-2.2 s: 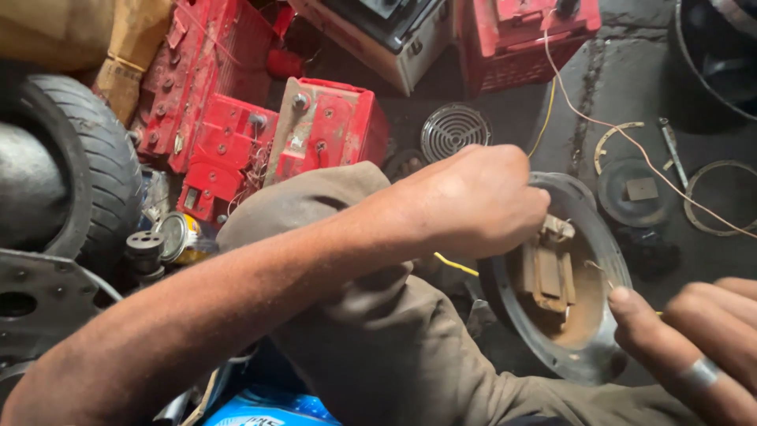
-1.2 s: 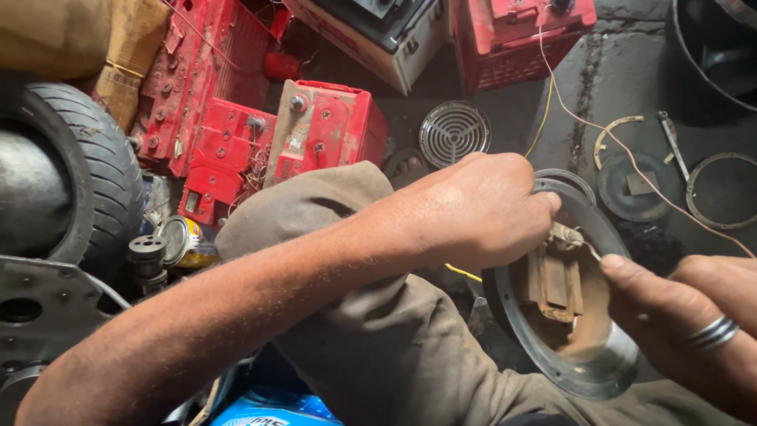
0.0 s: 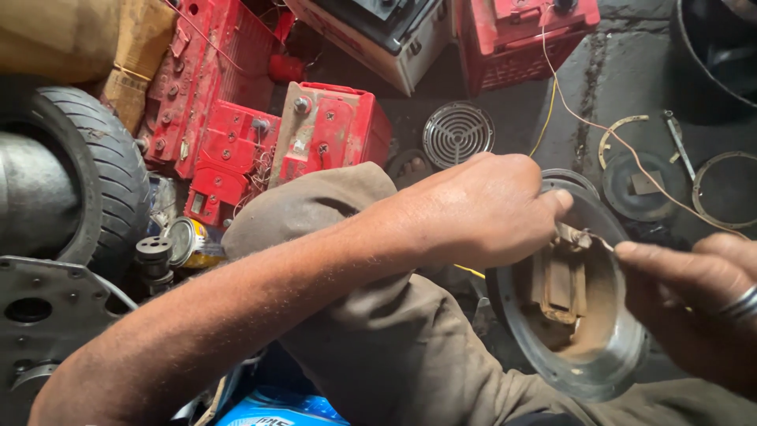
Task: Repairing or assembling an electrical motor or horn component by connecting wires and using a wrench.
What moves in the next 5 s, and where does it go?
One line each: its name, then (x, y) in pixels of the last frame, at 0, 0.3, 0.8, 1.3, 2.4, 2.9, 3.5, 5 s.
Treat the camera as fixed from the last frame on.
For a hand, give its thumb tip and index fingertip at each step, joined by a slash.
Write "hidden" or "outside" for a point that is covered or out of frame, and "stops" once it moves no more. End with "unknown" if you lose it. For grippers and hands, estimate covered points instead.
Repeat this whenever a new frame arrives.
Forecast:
round grey metal horn housing: (565, 290) (575, 305) (610, 274) (600, 277) (573, 198) (580, 179) (578, 187) (532, 178)
thin pinkish copper wire: (610, 130) (555, 130) (607, 154) (605, 167) (580, 156) stops
left hand: (564, 199)/(515, 220) (584, 224)/(528, 228) (607, 177)/(557, 197) (597, 185)/(549, 207) (553, 158)/(531, 166) (545, 185)/(538, 179) (559, 198)/(548, 166) (515, 199)/(506, 182)
right hand: (627, 277)/(627, 251) (651, 254)/(650, 241) (681, 315)/(689, 285) (644, 308)/(657, 271) unknown

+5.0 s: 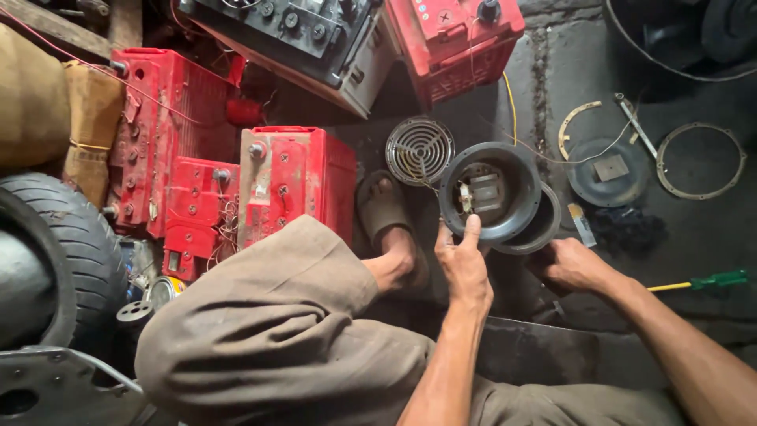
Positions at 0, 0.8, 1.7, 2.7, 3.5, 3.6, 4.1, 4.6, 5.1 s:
round grey metal horn housing: (490, 193) (484, 204) (486, 196) (491, 195) (544, 233) (551, 236) (534, 223) (517, 202) (540, 214)
yellow wire: (515, 124) (515, 124) (515, 124) (515, 124) (515, 124) (515, 124) (463, 189) (456, 184) (456, 184)
dark grey sandpaper piece: (539, 263) (597, 225) (498, 205) (560, 220) (597, 219) (600, 229) (599, 205) (570, 196) (602, 204)
left hand: (476, 217)/(466, 200) (469, 231)/(444, 209) (478, 227)/(448, 207) (479, 223)/(454, 192) (527, 293)/(565, 242) (531, 294)/(567, 244) (436, 212)/(428, 199) (500, 222)/(476, 182) (556, 266)/(518, 177)
right hand: (535, 266)/(534, 254) (591, 223)/(585, 217) (494, 198)/(493, 194) (561, 188)/(560, 194) (583, 199)/(585, 187) (594, 201)/(599, 185) (586, 203)/(597, 189) (557, 191)/(563, 181) (576, 197)/(584, 183)

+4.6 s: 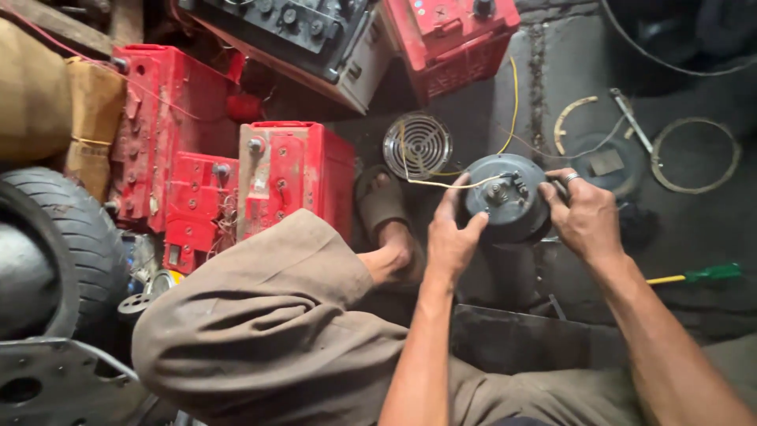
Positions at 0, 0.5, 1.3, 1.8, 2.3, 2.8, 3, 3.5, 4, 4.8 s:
round grey metal horn housing: (506, 198) (527, 209) (521, 201) (524, 193) (521, 203) (524, 196) (523, 207) (517, 205) (514, 199) (520, 211)
dark grey sandpaper piece: (558, 192) (591, 201) (560, 218) (568, 223) (560, 222) (570, 228) (564, 225) (560, 234) (550, 208) (553, 248)
left hand: (487, 217)/(466, 177) (542, 260)/(506, 172) (543, 245)/(519, 169) (546, 242)/(519, 165) (541, 247)/(516, 169) (550, 242)/(521, 165) (544, 247)/(518, 171) (541, 247)/(513, 173) (539, 245)/(511, 170) (540, 249)/(516, 174)
right hand: (546, 187)/(552, 177) (565, 193)/(574, 179) (553, 200)/(566, 201) (553, 203)/(567, 205) (551, 200)/(565, 204) (554, 207)/(568, 209) (554, 201)/(567, 203) (549, 213)/(561, 217) (549, 198)/(560, 202) (553, 206)/(564, 212)

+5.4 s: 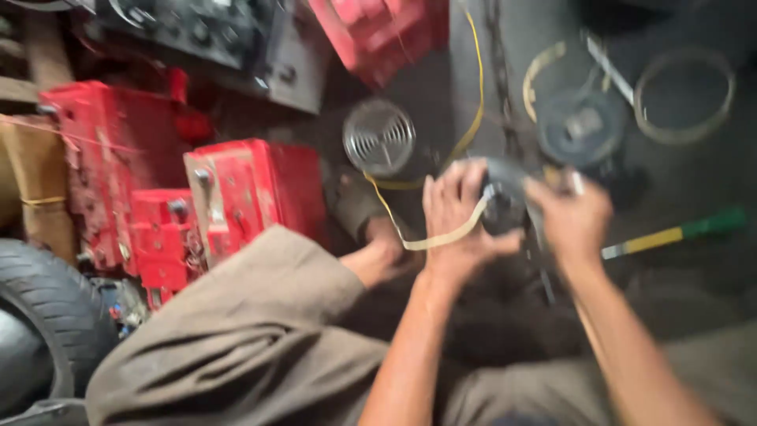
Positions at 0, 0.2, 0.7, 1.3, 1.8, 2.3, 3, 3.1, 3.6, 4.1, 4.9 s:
dark grey sandpaper piece: (537, 217) (536, 191) (538, 208) (512, 161) (544, 213) (541, 214) (523, 190) (517, 199) stops
left hand: (524, 234)/(484, 159) (521, 236)/(480, 160) (515, 246)/(485, 166) (506, 252)/(483, 173) (509, 254)/(488, 173) (505, 253)/(482, 173) (507, 252)/(466, 165) (501, 250)/(467, 165) (500, 250)/(467, 165) (498, 244)/(470, 161) (497, 251)/(470, 164)
right hand: (528, 171)/(540, 175) (531, 178)/(543, 177) (521, 179)/(534, 172) (507, 171)/(518, 164) (521, 189)/(540, 183) (531, 203)/(543, 199) (532, 196)/(540, 180) (524, 206)/(522, 187) (525, 210)/(513, 186) (535, 206)/(510, 177) (538, 222)/(513, 185)

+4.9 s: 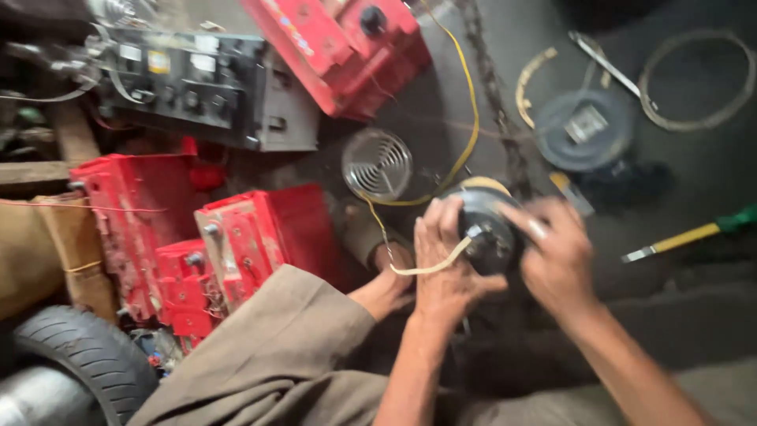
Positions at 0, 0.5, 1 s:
dark grey sandpaper piece: (520, 225) (507, 214) (512, 222)
left hand: (503, 278)/(459, 197) (485, 277)/(475, 192) (511, 260)/(446, 198)
right hand: (540, 247)/(507, 212) (535, 231)/(497, 200) (530, 231)/(493, 203)

